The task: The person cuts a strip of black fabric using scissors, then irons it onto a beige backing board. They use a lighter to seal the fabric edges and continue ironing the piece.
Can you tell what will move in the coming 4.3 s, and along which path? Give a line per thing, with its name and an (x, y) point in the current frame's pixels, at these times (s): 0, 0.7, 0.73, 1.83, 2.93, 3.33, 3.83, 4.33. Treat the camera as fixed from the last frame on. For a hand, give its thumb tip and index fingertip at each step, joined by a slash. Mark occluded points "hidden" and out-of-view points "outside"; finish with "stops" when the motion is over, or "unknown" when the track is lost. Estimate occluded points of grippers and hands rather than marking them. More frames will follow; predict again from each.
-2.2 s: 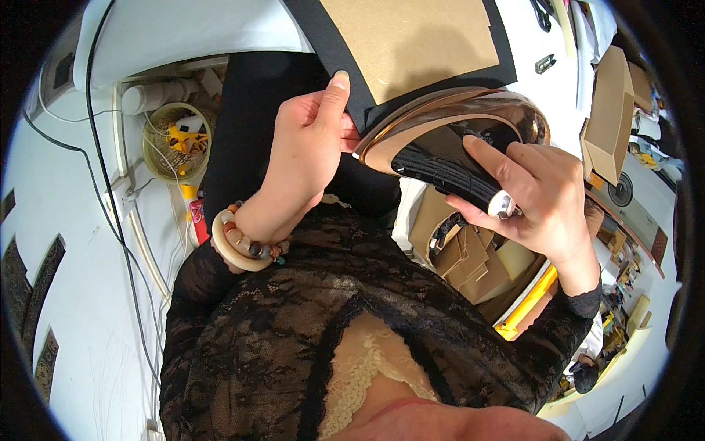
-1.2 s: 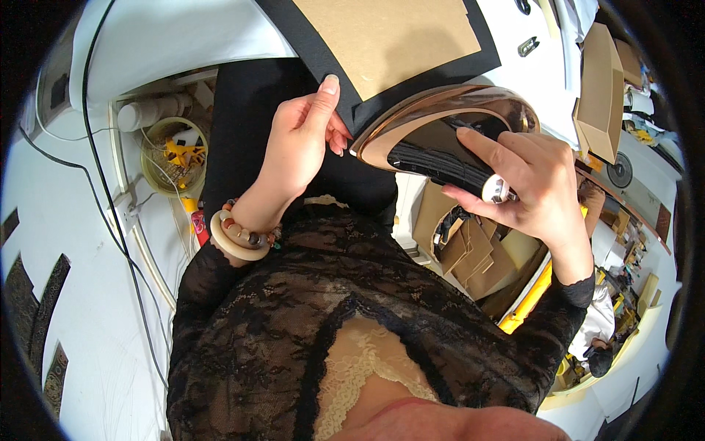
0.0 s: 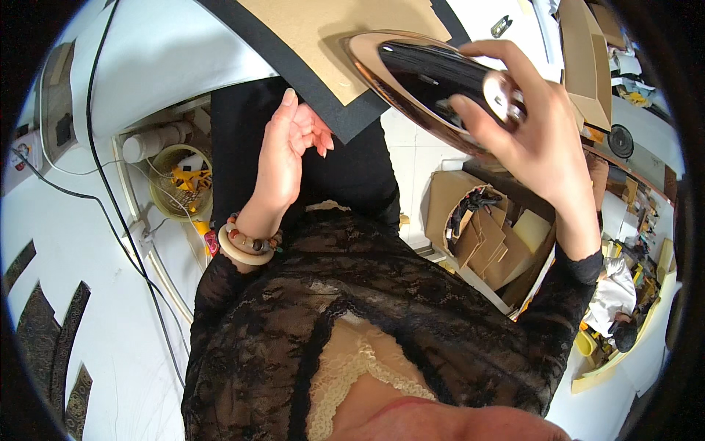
black and copper cordless iron: (435, 88) (397, 152) (395, 150) (403, 165) (522, 88) (493, 81) (537, 81) (535, 119)
beige board covered in black fabric: (331, 46) (341, 37) (341, 36) (322, 29) outside outside outside outside
left hand: (279, 94)/(331, 124) (310, 87)/(320, 125) (309, 86)/(321, 124) (297, 85)/(317, 130) (351, 106)/(343, 84) (338, 117)/(332, 91) (406, 84)/(420, 63) (418, 84)/(459, 51)
right hand: (459, 105)/(467, 60) (425, 174)/(419, 126) (423, 171)/(417, 124) (431, 192)/(431, 149) (540, 88)/(548, 70) (509, 85)/(518, 68) (561, 74)/(569, 79) (564, 128)/(565, 121)

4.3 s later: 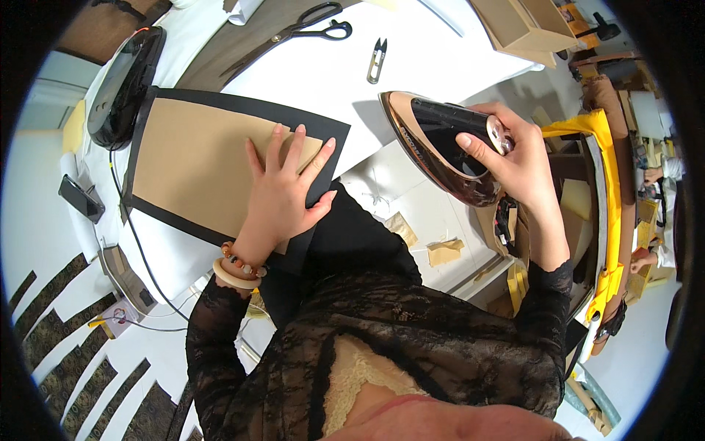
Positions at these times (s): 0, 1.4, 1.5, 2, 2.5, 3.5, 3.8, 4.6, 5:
black and copper cordless iron: (443, 141) (107, 75) stops
beige board covered in black fabric: (226, 171) (211, 191) (199, 194) (115, 203) (98, 375) (90, 345) (91, 333) (110, 337) (111, 337)
pink lighter: hidden outside outside outside outside outside (214, 251) (208, 270) (212, 280)
left hand: (327, 191)/(333, 143) (250, 266)/(251, 253) (246, 281)/(244, 269) (194, 287)/(173, 272) (157, 381)/(121, 338) (126, 368)/(112, 355) (113, 366)/(94, 350) (110, 356)/(100, 346) (113, 356)/(104, 350)
right hand: (462, 137)/(472, 116) (194, 66)/(198, 42) (234, 91)/(239, 72) (281, 81)/(259, 61) (166, 349)/(139, 342) outside (194, 241)/(211, 268) (192, 235)/(211, 293) (174, 252)/(221, 302)

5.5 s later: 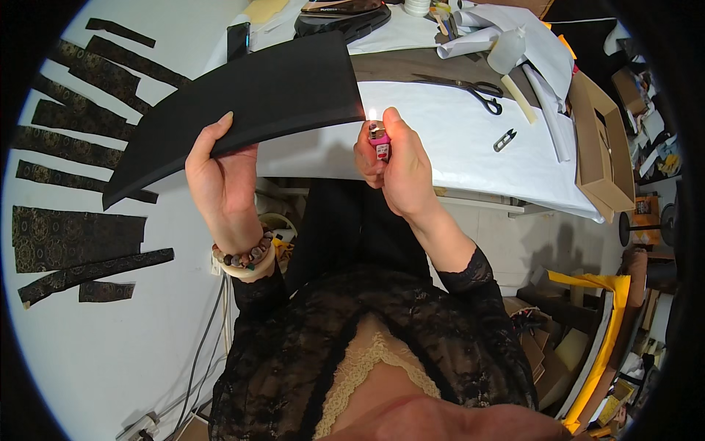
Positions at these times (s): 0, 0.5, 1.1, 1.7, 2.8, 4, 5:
beige board covered in black fabric: (245, 105) (245, 106) (252, 105) (258, 107) (272, 106) (283, 111) (261, 141)
pink lighter: (379, 142) (372, 144) (393, 125) (386, 157) (393, 152) (438, 127) (418, 172)
left hand: (221, 118)/(217, 107) (222, 120)/(216, 103) (223, 120)/(221, 106) (231, 124)/(231, 113) (235, 124)/(235, 113) (231, 146)/(235, 114) (177, 174)/(196, 138)
right hand: (395, 108)/(377, 163) (388, 107)/(373, 164) (409, 91)/(382, 142) (399, 123)/(379, 177) (419, 118)/(379, 171) (451, 97)/(412, 114) (431, 142)/(416, 193)

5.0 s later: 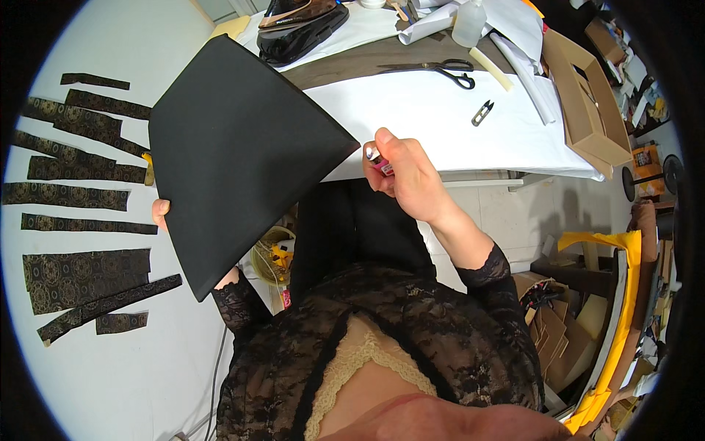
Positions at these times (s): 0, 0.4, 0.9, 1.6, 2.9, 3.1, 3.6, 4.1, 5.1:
beige board covered in black fabric: (237, 160) (238, 159) (244, 160) (219, 118) (215, 130) (219, 132) (211, 130) (174, 154) (181, 140)
pink lighter: (380, 161) (375, 158) (359, 135) (311, 147) (314, 147) (324, 170) (302, 159) (250, 197) (295, 149)
left hand: (166, 204)/(178, 168) (165, 203)/(179, 166) (167, 201)/(183, 164) (201, 155)/(198, 135) (205, 158)/(204, 155) (204, 161)/(201, 160) (189, 171)/(188, 162) (157, 199)/(152, 183) (192, 191)/(180, 164)
right hand: (384, 129)/(382, 182) (376, 127)/(379, 181) (335, 116)/(322, 142) (308, 105)/(308, 162) (277, 161)/(301, 167) (271, 186)/(298, 167) (302, 142)/(297, 180) (236, 160)/(271, 216) (286, 157)/(305, 152)

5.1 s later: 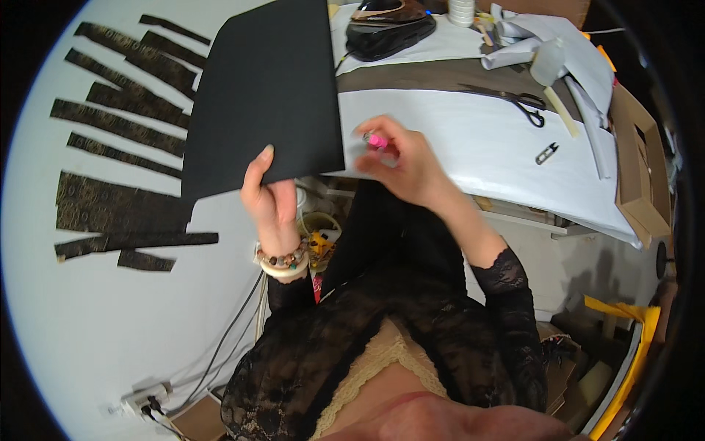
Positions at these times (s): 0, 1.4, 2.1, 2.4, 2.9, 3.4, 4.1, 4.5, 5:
black and copper cordless iron: (388, 10) (392, 114) (426, 178) (430, 186) (449, 182) (412, 189) (401, 188) (466, 166) (450, 197)
beige board covered in black fabric: (264, 101) (280, 85) (268, 118) (268, 131) (267, 136) (276, 136) (301, 133) (295, 112) (282, 97)
pink lighter: (377, 141) hidden hidden hidden hidden hidden (447, 129) stops
left hand: (263, 153)/(256, 125) (273, 125)/(286, 101) (292, 149)/(305, 136) (291, 146)/(308, 134) (283, 154)/(306, 144) (317, 150)/(328, 138) (343, 153)/(352, 141) (307, 153)/(319, 129) (330, 153)/(336, 119)
right hand: (367, 146)/(385, 147) (466, 101)/(468, 71) (490, 162)/(492, 132) (497, 173)/(504, 140) (545, 191)/(548, 136) (526, 200)/(538, 131) (510, 192)/(525, 128) (536, 225)/(585, 184) (472, 240)/(520, 218)

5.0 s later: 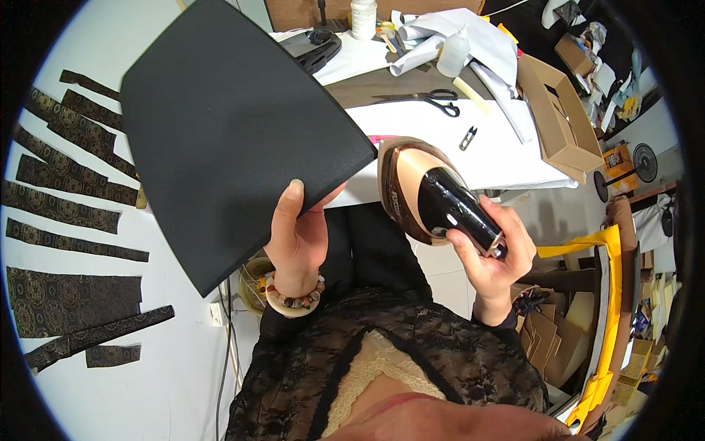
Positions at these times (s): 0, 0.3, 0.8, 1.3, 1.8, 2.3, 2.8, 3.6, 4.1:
black and copper cordless iron: (432, 198) (421, 190) (409, 195) (417, 190) (462, 176) (447, 168) (446, 171) (472, 153) (464, 148)
beige board covered in black fabric: (231, 138) (217, 155) (218, 164) (220, 173) (236, 158) (273, 163) (256, 178) (279, 162) (277, 164)
left hand: (294, 189)/(290, 152) (312, 199)/(310, 158) unknown
right hand: (449, 231)/(486, 198) (442, 212)/(472, 184) (433, 214)/(461, 186) (439, 210)/(468, 184) (501, 185)/(505, 161) (522, 151)/(485, 109) (518, 155)/(481, 101) (559, 159)/(524, 115) (558, 155)/(518, 113)

